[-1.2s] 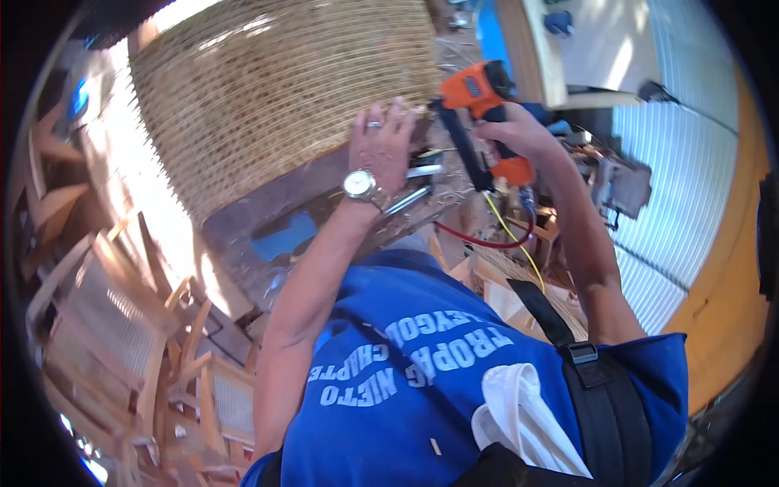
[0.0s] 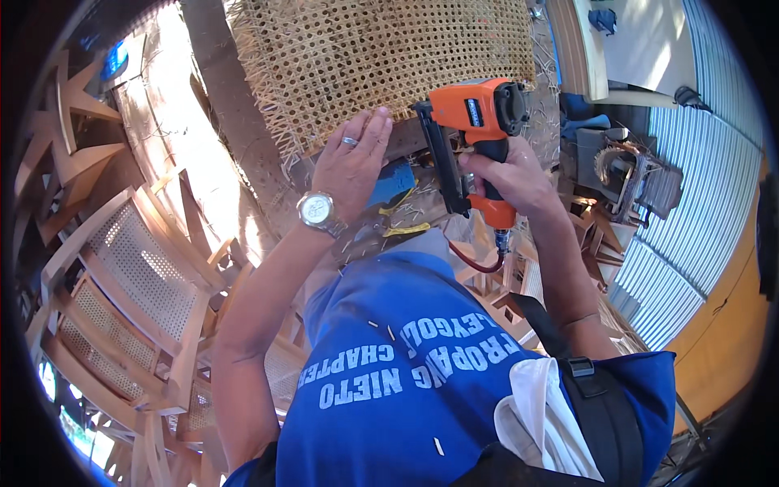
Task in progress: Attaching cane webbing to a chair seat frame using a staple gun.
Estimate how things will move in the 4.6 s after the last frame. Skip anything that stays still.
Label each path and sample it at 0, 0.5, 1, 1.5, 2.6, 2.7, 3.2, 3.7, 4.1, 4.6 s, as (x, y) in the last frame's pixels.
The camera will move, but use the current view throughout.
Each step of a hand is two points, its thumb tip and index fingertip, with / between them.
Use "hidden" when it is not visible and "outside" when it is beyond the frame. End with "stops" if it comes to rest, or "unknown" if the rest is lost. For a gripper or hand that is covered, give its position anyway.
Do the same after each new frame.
orange pneumatic staple gun: (475, 125) (463, 122) (461, 123) (462, 127) (429, 139) (421, 139) (406, 143) (396, 147) (382, 150) (381, 161)
left hand: (374, 154)/(388, 118) (370, 155)/(385, 120) (373, 161)/(387, 121) (346, 160)/(316, 117) (324, 132)/(300, 128) (325, 131)/(301, 128) (328, 131)/(303, 126) (319, 135)/(305, 125) stops
right hand: (462, 160)/(462, 154) (450, 156)/(450, 152) (447, 157)/(447, 149) (446, 163)/(448, 158) (415, 179)/(417, 176) (408, 181)/(410, 176) (396, 181)/(398, 171) (385, 191)/(387, 185) (372, 191)/(371, 174) (371, 200)/(368, 174)

